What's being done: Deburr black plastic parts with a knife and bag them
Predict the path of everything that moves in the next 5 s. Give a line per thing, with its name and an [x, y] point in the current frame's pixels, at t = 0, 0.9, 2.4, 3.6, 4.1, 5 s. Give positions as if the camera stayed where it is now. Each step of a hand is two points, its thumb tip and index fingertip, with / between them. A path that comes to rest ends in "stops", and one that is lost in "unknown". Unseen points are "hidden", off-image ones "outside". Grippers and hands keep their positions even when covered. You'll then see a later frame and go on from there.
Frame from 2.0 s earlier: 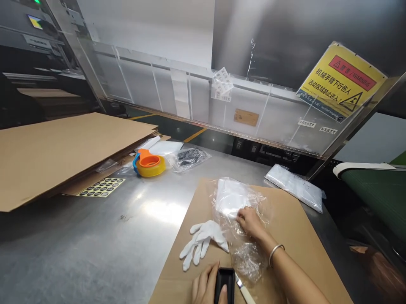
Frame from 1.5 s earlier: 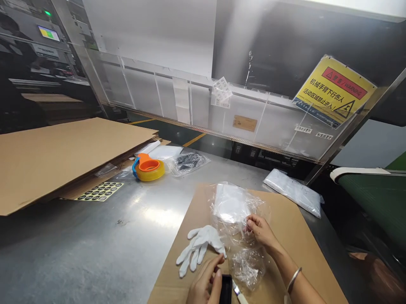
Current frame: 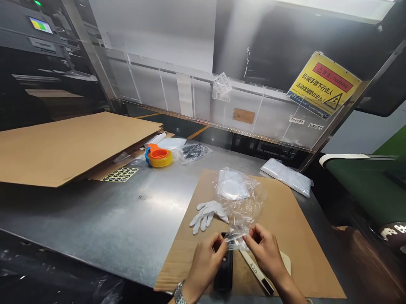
black plastic housing: [224, 269] [223, 294] outside hidden hidden hidden
black plastic housing: hidden hidden [398, 185] [398, 185] [370, 179] outside
small clear plastic bag: [236, 237] [212, 241] outside hidden hidden hidden
left hand: [228, 238]/[226, 249] [205, 258]/[210, 256] unknown
right hand: [242, 235]/[247, 245] [230, 289]/outside outside unknown

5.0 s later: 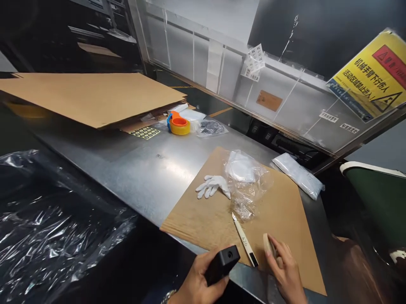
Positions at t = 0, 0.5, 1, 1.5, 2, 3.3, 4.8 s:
black plastic housing: [222, 264] [213, 298] outside [219, 286] [213, 280] [208, 268] [217, 299]
beige wedge-shaped polishing block: [270, 249] [226, 286] [237, 294] [237, 275] [243, 286] [235, 299] [274, 239]
left hand: [228, 281]/[237, 252] [223, 299]/[232, 295] outside [219, 297]/[232, 243] [213, 245]/[230, 265] [215, 242]/[224, 255] [229, 298]/[236, 279]
right hand: [269, 254]/[266, 237] [234, 300]/[226, 267] outside/[228, 276] [239, 295]/[242, 260] [240, 297]/[242, 266] [241, 303]/[239, 292] [237, 269]/[239, 278]

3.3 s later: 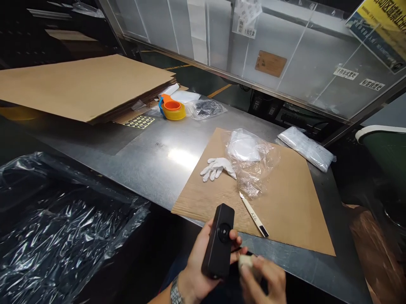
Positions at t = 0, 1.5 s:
black plastic housing: [219, 241] [231, 263]
beige wedge-shaped polishing block: [247, 266] [282, 209]
left hand: [223, 219]/[233, 231] [242, 268]/[247, 250]
right hand: [254, 268]/[251, 261] [247, 243]/[249, 250]

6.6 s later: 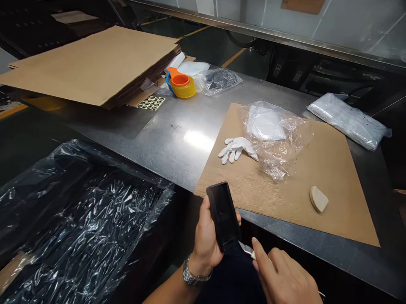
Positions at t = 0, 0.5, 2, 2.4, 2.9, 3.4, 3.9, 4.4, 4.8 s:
black plastic housing: [224, 216] [224, 217] [231, 214] [234, 216] [240, 217] [240, 215] [244, 226] [246, 230] [252, 240]
cream-handled utility knife: [252, 254] [253, 253] [253, 283] [291, 209] [296, 207] stops
left hand: [211, 194]/[232, 204] [211, 195]/[224, 185] [220, 192]/[234, 185] [225, 191]/[244, 202] [228, 193]/[250, 208] [230, 194]/[250, 206] [235, 198]/[256, 217] [240, 201]/[260, 226] [249, 211]/[267, 228]
right hand: [258, 261]/[255, 240] [259, 258]/[255, 241] [254, 263]/[247, 292] [285, 208]/[282, 204] [258, 247]/[247, 238] [269, 251]/[266, 260] [262, 255]/[251, 257] [267, 247]/[266, 258] [246, 273]/[245, 254]

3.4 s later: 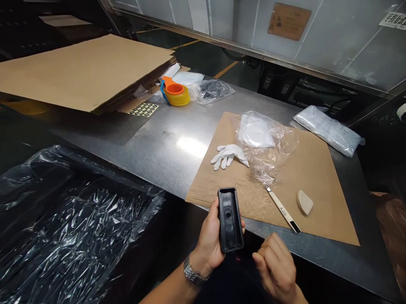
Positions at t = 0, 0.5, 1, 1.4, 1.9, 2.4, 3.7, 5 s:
black plastic housing: [230, 220] [233, 230] [236, 234] [241, 244] [247, 268] [251, 255] [236, 237] [237, 250]
cream-handled utility knife: [283, 210] [283, 210] [283, 210] [283, 210] [283, 210] [283, 210] [283, 210] [259, 238]
left hand: [220, 199]/[239, 210] [226, 203]/[245, 221] [231, 206]/[249, 229] [239, 216]/[255, 231] [243, 226]/[264, 264] [245, 225]/[259, 241] [229, 207]/[232, 195] [239, 219]/[238, 208]
right hand: [257, 253]/[254, 262] [250, 257]/[240, 261] [255, 249]/[254, 261] [235, 275]/[234, 257] [253, 224]/[249, 226] [260, 230]/[255, 222] [267, 237]/[267, 215] [264, 247]/[259, 230]

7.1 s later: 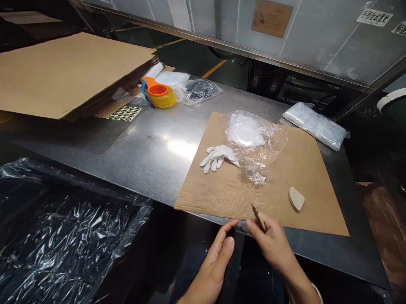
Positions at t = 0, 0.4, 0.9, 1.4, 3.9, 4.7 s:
black plastic housing: hidden [230, 263] [229, 267] [229, 268] [243, 182] [243, 182]
cream-handled utility knife: [259, 220] [260, 223] [258, 237] [261, 229] hidden [261, 190]
small clear plastic bag: hidden hidden hidden hidden [247, 133] [261, 141]
right hand: [245, 223]/[255, 234] [246, 228]/[246, 232] [242, 239]/[236, 233] [243, 231]/[242, 238] [253, 139]/[252, 142] [270, 140]/[272, 149]

